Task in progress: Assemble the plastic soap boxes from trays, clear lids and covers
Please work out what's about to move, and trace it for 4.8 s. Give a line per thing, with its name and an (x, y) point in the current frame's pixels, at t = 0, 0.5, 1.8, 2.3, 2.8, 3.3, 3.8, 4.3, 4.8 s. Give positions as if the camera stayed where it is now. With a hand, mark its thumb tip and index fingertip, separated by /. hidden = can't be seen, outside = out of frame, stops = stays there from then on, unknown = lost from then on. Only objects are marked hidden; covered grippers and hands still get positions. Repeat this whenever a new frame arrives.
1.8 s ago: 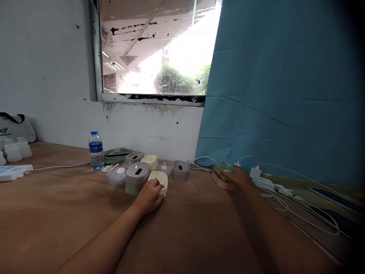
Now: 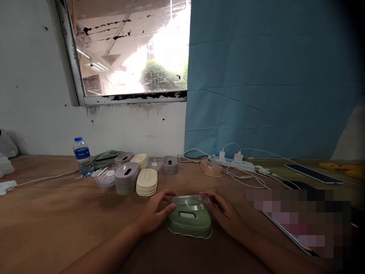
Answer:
green slotted soap tray: (189, 220) (189, 220) (189, 220) (190, 215) (194, 209) (199, 199) (204, 179) (173, 155) (168, 158)
clear plastic lid with round sticker: (190, 202) (194, 207) (161, 161) (154, 163) stops
cream soap box base: (189, 235) (189, 235) (189, 235) (189, 234) (192, 228) (189, 218) stops
left hand: (175, 204)/(177, 196) (173, 219)/(182, 214) (166, 164)/(164, 158) (178, 245)/(177, 194) (183, 233)/(174, 189) (181, 231)/(178, 196) (183, 242)/(179, 199) (181, 238)/(182, 201) (181, 239)/(184, 210)
right hand: (207, 201)/(200, 195) (205, 198)/(203, 198) (210, 203)/(210, 202) (204, 241)/(190, 209) (206, 234)/(194, 206) (211, 223)/(197, 199) (208, 192)/(205, 186) (171, 164)/(173, 158) (170, 162)/(171, 160)

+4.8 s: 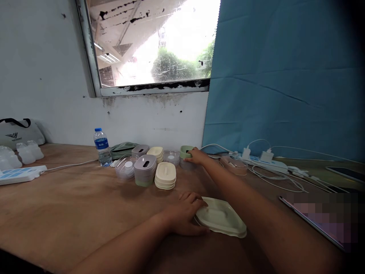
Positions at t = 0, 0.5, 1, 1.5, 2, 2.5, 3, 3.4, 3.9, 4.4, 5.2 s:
peach slotted soap tray: (234, 166) (234, 166) (234, 166) (234, 166) (232, 164) (231, 164) (230, 148) (228, 121) (197, 147) (132, 129) (113, 130)
clear plastic lid with round sticker: (235, 161) (235, 161) (235, 161) (235, 161) (233, 159) (233, 160) (234, 143) (236, 116) (212, 141) (179, 150) (170, 155)
cream soap box base: (221, 217) (220, 216) (214, 207) (170, 169) stops
cream soap box base: hidden hidden hidden hidden hidden hidden hidden hidden hidden (133, 135) (115, 136)
left hand: (210, 238)/(211, 208) (208, 234)/(209, 215) (207, 225)/(209, 221) (179, 181)/(181, 179) (175, 180)/(175, 179) (174, 179)/(174, 176) (188, 181)/(186, 164) (231, 135)/(200, 116) (199, 139)/(188, 128) (132, 123)/(121, 126) (110, 124)/(100, 130)
right hand: (188, 157)/(188, 154) (188, 158)/(188, 156) (195, 162)/(196, 150) (230, 169)/(227, 167) (229, 172)/(236, 160) (229, 168)/(236, 160) unknown

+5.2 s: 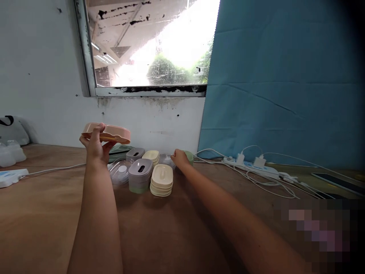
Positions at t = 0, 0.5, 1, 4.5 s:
peach slotted soap tray: (107, 132) (137, 132) (208, 153) (184, 156)
cream soap box base: (109, 139) hidden hidden (167, 171)
left hand: (104, 126)/(92, 132) (136, 127)/(125, 122) (206, 147)/(200, 137) (160, 167)/(163, 164)
right hand: (171, 154)/(172, 152) (173, 150)/(175, 150) (201, 160)/(210, 131) (181, 150)/(182, 150)

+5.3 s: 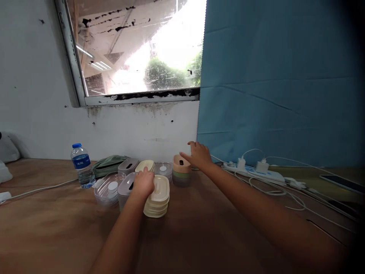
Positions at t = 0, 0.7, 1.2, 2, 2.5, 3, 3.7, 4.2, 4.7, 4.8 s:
peach slotted soap tray: (181, 163) (181, 163) (181, 163) (181, 163) (181, 163) (181, 163) (184, 160) (210, 221) (211, 222) (215, 219)
cream soap box base: (158, 187) (156, 190) (156, 190) (156, 190) (156, 190) (156, 190) (156, 190) (158, 191) (160, 191) (167, 190)
left hand: (150, 180)/(153, 178) (198, 239)/(198, 233) (181, 239)/(180, 238) (177, 237)/(178, 239) (178, 236)/(176, 238) (179, 232)/(178, 234) (183, 230)/(183, 233) (165, 206)/(165, 196) (167, 205)/(168, 200) (172, 209)/(174, 202)
right hand: (182, 152)/(189, 144) (224, 252)/(226, 249) (223, 235)/(229, 238) (242, 223)/(244, 228) (246, 219)/(251, 225) (200, 199)/(203, 185) (186, 171)/(187, 165) (232, 243)/(227, 230) (224, 252)/(218, 223) (224, 240)/(221, 217)

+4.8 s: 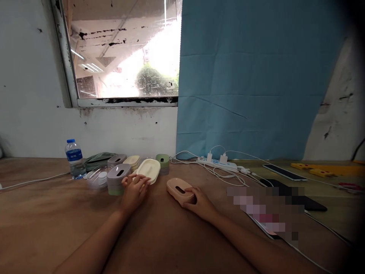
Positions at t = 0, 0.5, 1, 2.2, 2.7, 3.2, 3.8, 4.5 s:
peach slotted soap tray: (180, 191) (193, 181) (179, 207) (177, 214) stops
clear plastic lid with round sticker: (147, 161) (147, 161) (147, 161) (147, 161) (150, 162) (150, 161) (169, 187) (178, 206)
cream soap box base: (147, 171) (181, 207) (178, 221) (175, 229) stops
left hand: (148, 182)/(151, 179) (165, 211)/(170, 211) (158, 204)/(160, 194) (163, 231)/(167, 214) (150, 165)/(153, 159) (149, 153)/(147, 149) (149, 179)/(147, 177) (165, 208)/(172, 198)
right hand: (184, 202)/(185, 190) (203, 189)/(198, 185) (194, 221)/(185, 203) (192, 237)/(177, 205) (189, 237)/(176, 205) (189, 236)/(177, 204) (184, 206)/(182, 197) (192, 191)/(187, 184)

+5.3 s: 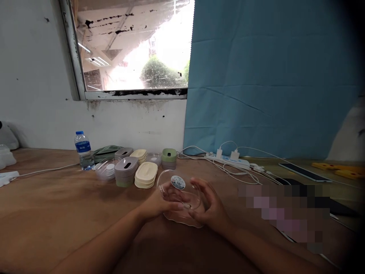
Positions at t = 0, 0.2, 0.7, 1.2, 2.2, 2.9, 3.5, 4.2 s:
green slotted soap tray: (169, 155) (169, 155) (169, 155) (169, 155) (169, 155) (169, 155) (169, 154) (193, 182)
peach slotted soap tray: (185, 210) (185, 210) (184, 210) (185, 211) (196, 172) (206, 165) stops
clear plastic lid with round sticker: (180, 193) (185, 190) (184, 201) (185, 203) (198, 167) (207, 160) stops
cream soap box base: (184, 222) (184, 222) (183, 224) (183, 225) (192, 177) hidden hidden hidden
left hand: (181, 206)/(180, 189) (167, 184)/(166, 175) (171, 199)/(173, 189) (171, 201)/(174, 189) (161, 180)/(163, 172) (167, 191)/(170, 188) (155, 183)/(159, 178) (152, 180)/(154, 173)
right hand: (190, 208)/(193, 180) (195, 206)/(195, 184) (200, 222)/(193, 193) (202, 232)/(184, 202) (198, 181)/(198, 166) (203, 168)/(208, 160) (167, 158)/(169, 153) (201, 196)/(201, 191)

